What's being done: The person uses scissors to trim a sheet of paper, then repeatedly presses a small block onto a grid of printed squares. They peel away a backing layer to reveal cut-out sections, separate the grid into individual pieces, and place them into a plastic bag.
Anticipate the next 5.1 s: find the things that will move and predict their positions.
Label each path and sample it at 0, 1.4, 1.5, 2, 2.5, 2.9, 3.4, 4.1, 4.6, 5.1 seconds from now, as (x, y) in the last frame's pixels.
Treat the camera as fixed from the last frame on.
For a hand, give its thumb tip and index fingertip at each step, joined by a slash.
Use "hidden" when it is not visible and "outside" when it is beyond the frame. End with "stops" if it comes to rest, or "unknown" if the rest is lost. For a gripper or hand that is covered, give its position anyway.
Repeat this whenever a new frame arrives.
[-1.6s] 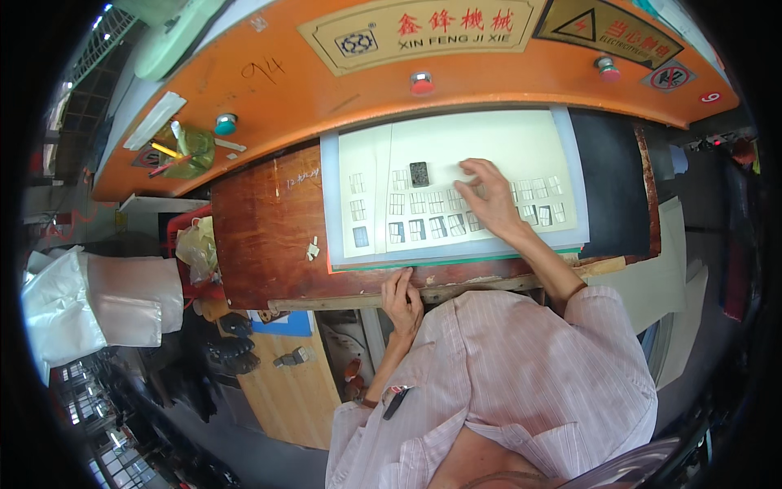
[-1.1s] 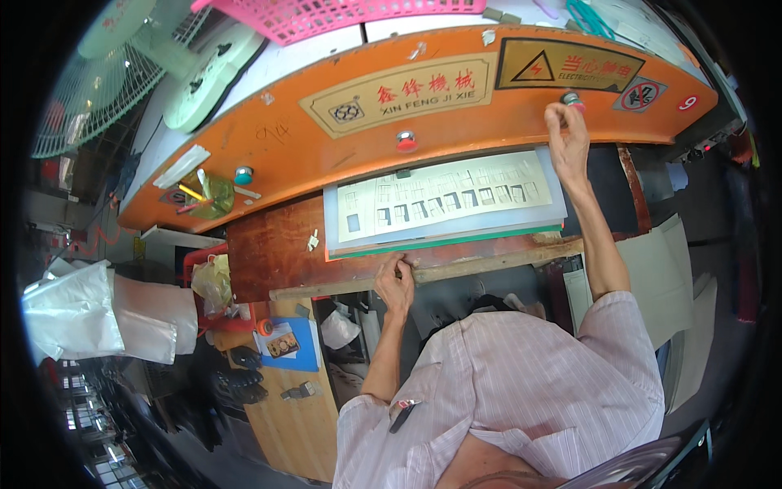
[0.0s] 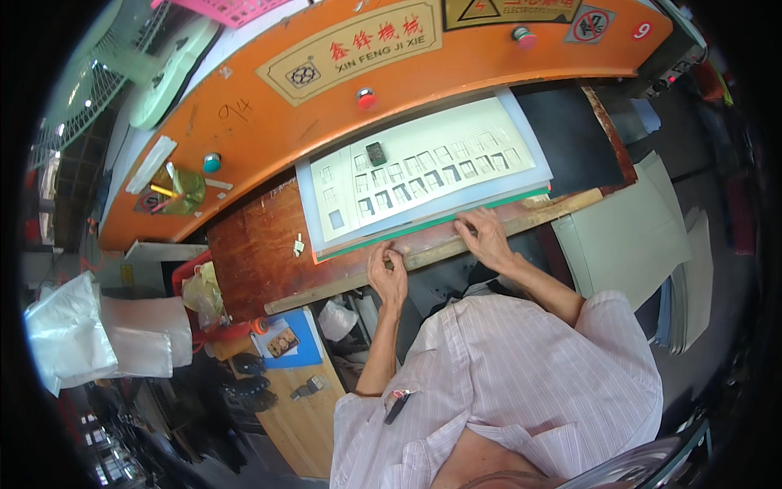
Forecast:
small dark cutting die block: (376, 154) (376, 154) (376, 154) (376, 154) (376, 154) (376, 154) (384, 156) (540, 124) (533, 118) (533, 118)
cream sheet with rectangular cut-outs: (418, 161) (418, 161) (418, 161) (418, 161) (418, 161) (418, 161) (418, 161) (418, 161) (418, 161) (401, 155)
left hand: (389, 249)/(386, 239) (400, 261)/(401, 254) (398, 256)/(400, 249) (390, 234)/(393, 230) (392, 229)/(391, 227) (401, 237)/(398, 233) (388, 186)/(367, 170) (333, 256)/(319, 257) (327, 247)/(325, 255) (320, 230)/(327, 240)
right hand: (456, 225)/(456, 216) (433, 143)/(433, 132) (463, 115)/(465, 112) (544, 114)/(543, 112) (459, 230)/(461, 221) (466, 226)/(467, 225) (388, 179)/(382, 158) (532, 125)/(542, 117) (411, 219)/(403, 200) (353, 245)/(337, 211)

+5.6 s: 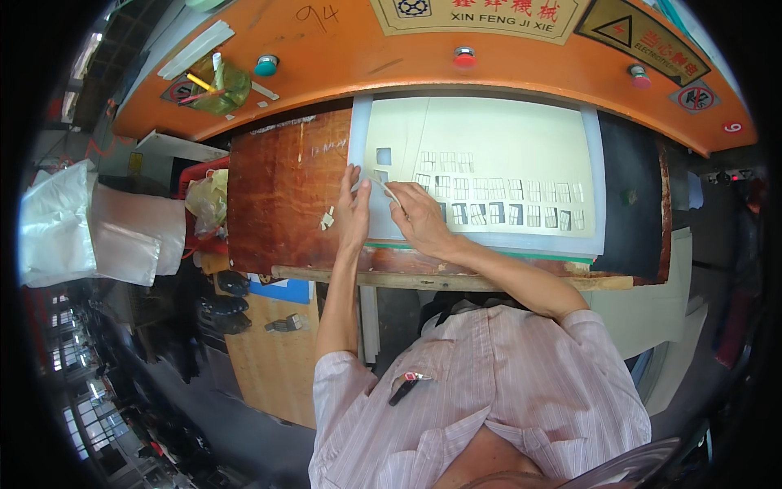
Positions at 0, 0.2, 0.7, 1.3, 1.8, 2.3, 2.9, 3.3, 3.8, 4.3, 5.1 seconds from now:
left hand: (363, 179)/(351, 166) (372, 170)/(367, 165) (380, 184)/(381, 179) (383, 189)/(381, 184) (390, 183)/(384, 178) (388, 185)/(390, 181) (389, 146)/(382, 141) (392, 150)/(395, 150) (418, 173)/(406, 155) (439, 175)/(433, 160) (433, 189)/(417, 169)
right hand: (394, 206)/(387, 188) (400, 199)/(393, 187) (398, 200)/(391, 192) (399, 202)/(392, 193) (403, 188)/(399, 192) (415, 179)/(404, 182) (437, 152)/(421, 160) (454, 143)/(439, 151) (466, 111)/(451, 123) (461, 118)/(448, 125) (466, 228)/(463, 200)

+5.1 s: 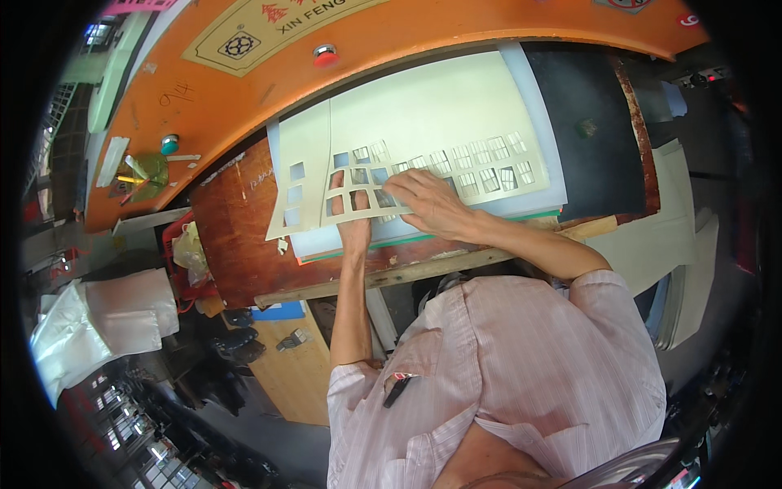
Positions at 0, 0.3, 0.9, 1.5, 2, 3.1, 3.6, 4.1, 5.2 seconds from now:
cream sheet with rectangular cut-outs: (415, 144) (413, 142) (410, 133) (406, 128) (389, 129) (398, 130) (405, 129) stops
left hand: (362, 187)/(344, 171) (355, 176)/(346, 169) (366, 173)/(349, 159) (367, 174)/(349, 160) (385, 156)/(362, 147) (396, 160)/(374, 150) (378, 173)/(372, 168) (418, 181)/(410, 178) (422, 186)/(419, 180)
right hand: (405, 215)/(391, 190) (395, 200)/(386, 188) (390, 172)/(384, 166) (398, 135)/(394, 142) (401, 123)/(395, 131) (395, 143)/(392, 146) (383, 148)/(381, 159) (397, 160)/(414, 162) (403, 169)/(428, 186)

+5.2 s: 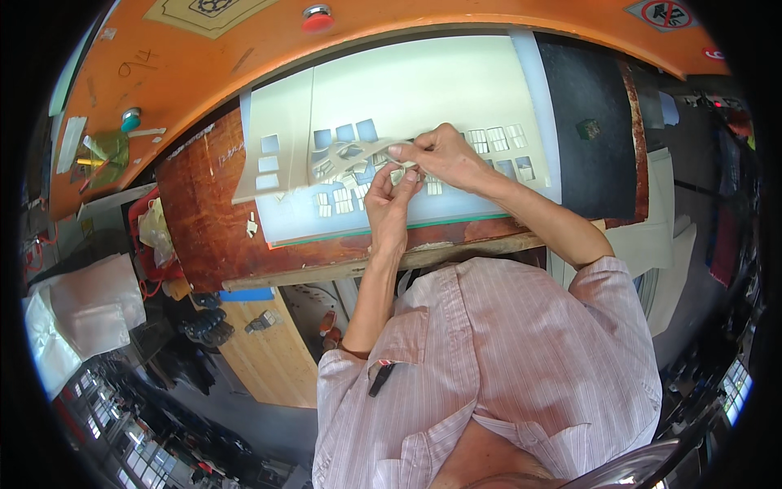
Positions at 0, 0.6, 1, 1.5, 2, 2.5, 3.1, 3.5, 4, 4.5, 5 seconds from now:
cream sheet with rectangular cut-outs: (397, 112) (392, 109) (397, 97) (394, 95) (402, 122) (415, 121) (419, 117) stops
left hand: (409, 171)/(405, 163) (409, 171)/(394, 156) (428, 172)/(412, 151) (454, 180)/(439, 149) (456, 170)/(451, 159) (431, 170)/(427, 159) (426, 169)/(420, 150) (422, 171)/(417, 152) (420, 171)/(420, 151) stops
right hand: (391, 151)/(416, 172) (388, 126)/(410, 144) (389, 98)/(408, 115) (386, 87)/(401, 100) (455, 174)/(456, 153) (482, 188)/(483, 168) (476, 191)/(477, 179) (499, 187)/(502, 173) (528, 174)/(550, 143) (493, 158)/(509, 123) (504, 171)/(506, 151)

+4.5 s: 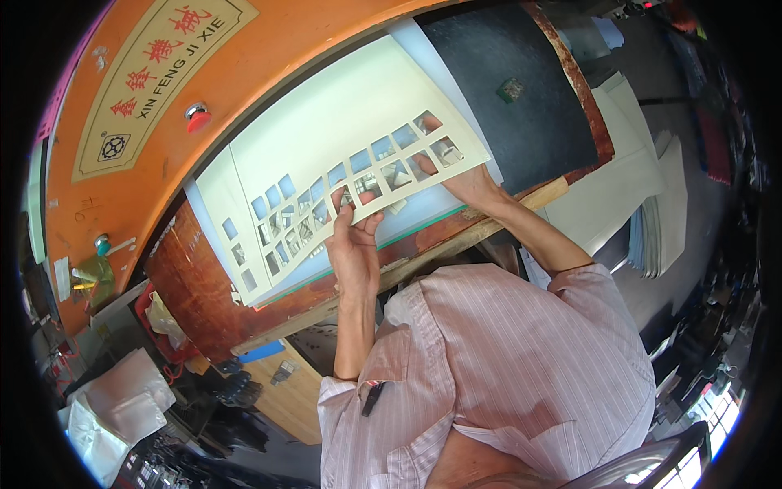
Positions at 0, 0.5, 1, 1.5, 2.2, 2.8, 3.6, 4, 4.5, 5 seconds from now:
cream sheet with rectangular cut-outs: (330, 153) (330, 153) (330, 152) (329, 151) (328, 150) (325, 154) (283, 135) (271, 144) (275, 146) (268, 151)
bunch of small cream cut pieces: (293, 229) (293, 229) (293, 229) (293, 229) (293, 229) (293, 229) (323, 212) (309, 215) (302, 217) (284, 224)
left hand: (341, 207)/(340, 186) (339, 206)/(339, 185) (338, 206)/(339, 185) (336, 206)/(337, 184) (333, 206)/(336, 184) (336, 200)/(336, 180) (441, 170)/(437, 147) (405, 195)/(397, 173) (379, 192)/(380, 174) (328, 206)/(323, 194)
right hand: (416, 163)/(421, 121) (435, 169)/(429, 149) (410, 197)/(417, 154) (422, 175)/(426, 159) (404, 174)/(412, 142) (410, 208)/(403, 183) (310, 95)/(313, 82) (320, 91)/(325, 75) (329, 85)/(337, 70) (335, 78)/(341, 64)

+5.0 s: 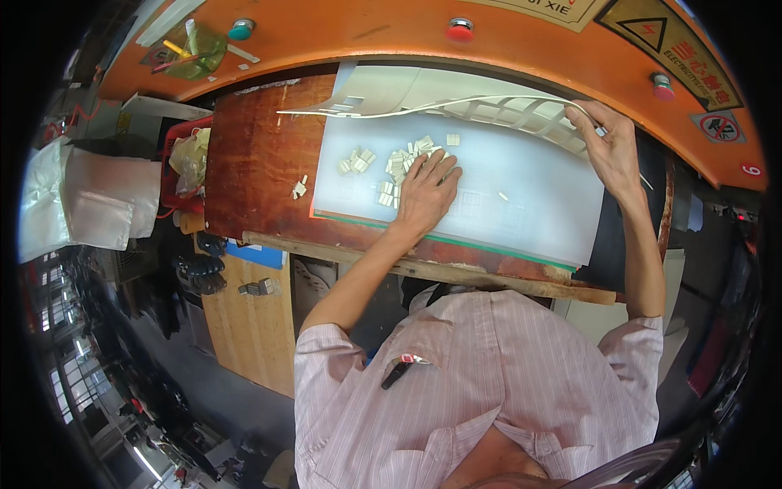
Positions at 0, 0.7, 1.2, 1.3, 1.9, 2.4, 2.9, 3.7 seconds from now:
cream sheet with rectangular cut-outs: (470, 105) (455, 108) (467, 108) (476, 102) (490, 104) (479, 100) (473, 108) (457, 134)
bunch of small cream cut pieces: (403, 166) (359, 153) (312, 156) (314, 154) (307, 169) (307, 169) (309, 157) (314, 163)
left hand: (452, 183)/(458, 171) (385, 174)/(393, 160) (307, 170)/(308, 158) (315, 170)/(317, 158) (444, 177)/(454, 165) (407, 142)/(411, 132) (305, 160)/(306, 153) (304, 176)/(303, 167)
right hand: (571, 112)/(572, 105) (577, 114)/(574, 111) (574, 114)/(574, 110) (571, 116)/(572, 111) (569, 119)/(568, 113) (575, 112)/(575, 104) (571, 118)/(571, 109) (544, 151)/(544, 145)

